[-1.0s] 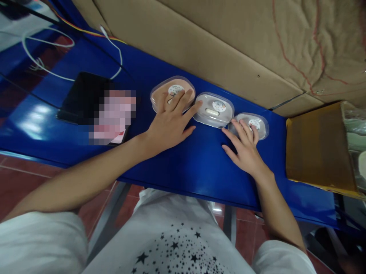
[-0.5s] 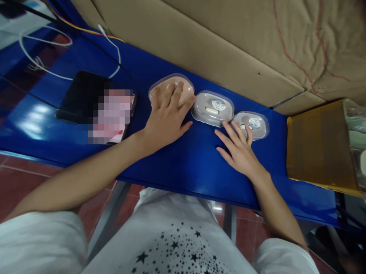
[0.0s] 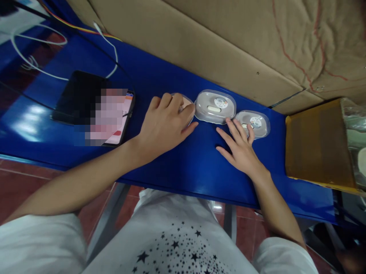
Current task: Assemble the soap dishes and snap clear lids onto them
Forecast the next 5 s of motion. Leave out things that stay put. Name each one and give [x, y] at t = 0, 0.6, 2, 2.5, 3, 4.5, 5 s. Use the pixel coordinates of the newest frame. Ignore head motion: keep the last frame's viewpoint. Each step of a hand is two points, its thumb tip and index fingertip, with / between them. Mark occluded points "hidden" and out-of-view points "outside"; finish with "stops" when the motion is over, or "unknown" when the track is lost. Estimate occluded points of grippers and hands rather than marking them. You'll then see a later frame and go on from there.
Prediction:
peach soap dish base: [174, 112] [190, 137] [195, 145] [197, 144] [199, 144] [206, 143] [208, 143]
clear plastic lid with sticker: [174, 110] [190, 135] [195, 144] [197, 143] [198, 142] [191, 141] [187, 133]
left hand: [193, 121]/[192, 110] [204, 147]/[206, 143] [204, 158]/[213, 137] [208, 155]/[214, 138] [201, 159]/[217, 136] [196, 152]/[212, 132] [192, 145]/[206, 133]
right hand: [219, 147]/[217, 127] [214, 151]/[209, 139] [212, 155]/[210, 132] [210, 158]/[206, 140] [211, 158]/[210, 140] [220, 149]/[217, 133] [223, 147]/[219, 137]

